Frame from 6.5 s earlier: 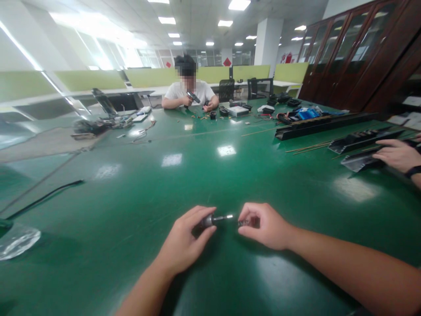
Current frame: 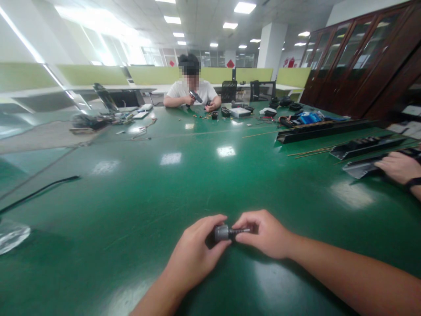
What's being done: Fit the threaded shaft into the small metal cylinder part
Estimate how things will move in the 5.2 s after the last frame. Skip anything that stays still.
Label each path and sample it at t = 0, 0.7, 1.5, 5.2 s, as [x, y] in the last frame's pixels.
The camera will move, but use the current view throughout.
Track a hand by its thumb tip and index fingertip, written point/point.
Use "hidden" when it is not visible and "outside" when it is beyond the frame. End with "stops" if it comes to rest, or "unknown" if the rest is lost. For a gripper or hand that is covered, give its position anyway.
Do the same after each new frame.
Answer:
right hand: [236, 239]/[233, 234] [238, 240]/[235, 234] [239, 236]/[237, 231] [236, 268]/[232, 261]

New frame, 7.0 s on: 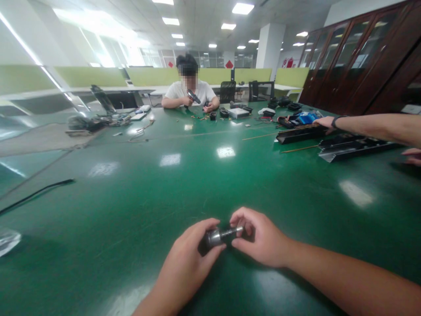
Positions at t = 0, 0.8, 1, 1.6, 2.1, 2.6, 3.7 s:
metal cylinder with threaded shaft: [219, 236] [225, 242] [225, 242] [224, 243] [223, 243] [221, 243] [218, 241]
left hand: [218, 245]/[219, 225] [222, 248]/[224, 238] [222, 249]/[225, 240] [221, 249]/[224, 241] [220, 248]/[223, 240] [218, 247]/[221, 239] [215, 245]/[218, 237]
right hand: [236, 244]/[232, 227] [233, 245]/[229, 242] [233, 247]/[231, 243] [233, 247]/[232, 244] [233, 247]/[232, 244] [234, 246]/[233, 244] [233, 244]/[233, 241]

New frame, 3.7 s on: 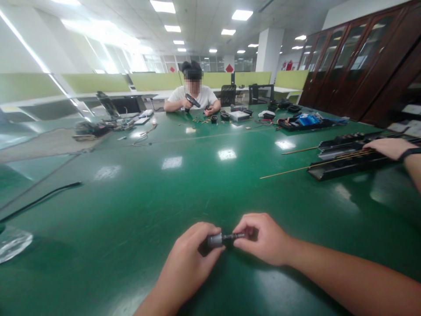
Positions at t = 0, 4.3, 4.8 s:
right hand: [236, 243]/[236, 240] [234, 283]/[236, 275] [234, 276]/[232, 263]

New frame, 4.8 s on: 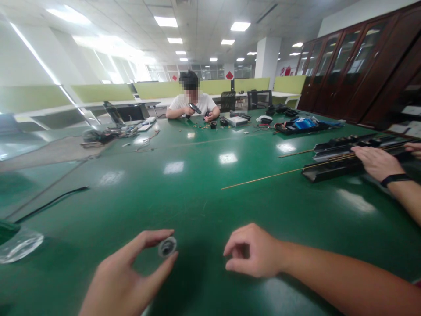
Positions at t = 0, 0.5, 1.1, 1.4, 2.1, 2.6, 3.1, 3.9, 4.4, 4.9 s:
metal cylinder with threaded shaft: [168, 247] [210, 233] [218, 240] [218, 242] [220, 245] [221, 248] [220, 246] [217, 245] [217, 244] [214, 241]
left hand: [171, 255]/[166, 238] [210, 240]/[210, 228] [216, 248]/[221, 231] [216, 248]/[219, 234] [219, 251]/[220, 242] [220, 252]/[221, 246] [219, 252]/[219, 244] [217, 250]/[217, 243] [215, 250]/[216, 241] [211, 247]/[212, 238]
right hand: [226, 272]/[225, 261] [230, 252]/[221, 229] [230, 253]/[223, 232] [231, 256]/[225, 240] [230, 254]/[225, 242] [228, 255]/[226, 248] [229, 251]/[227, 248] [229, 250]/[228, 246] [230, 249]/[229, 245] [230, 245]/[229, 242]

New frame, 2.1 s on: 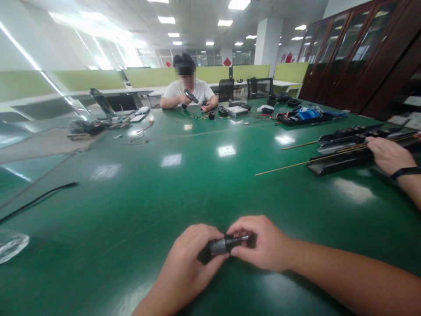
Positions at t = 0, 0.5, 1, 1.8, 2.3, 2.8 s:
left hand: [223, 251]/[224, 243] [224, 253]/[225, 247] [223, 253]/[223, 245] [220, 251]/[220, 244] [219, 251]/[220, 242] [214, 248]/[215, 238]
right hand: [235, 254]/[229, 242] [233, 255]/[230, 248] [234, 251]/[231, 247] [234, 250]/[232, 246] [234, 249]/[233, 244] [234, 244]/[233, 241]

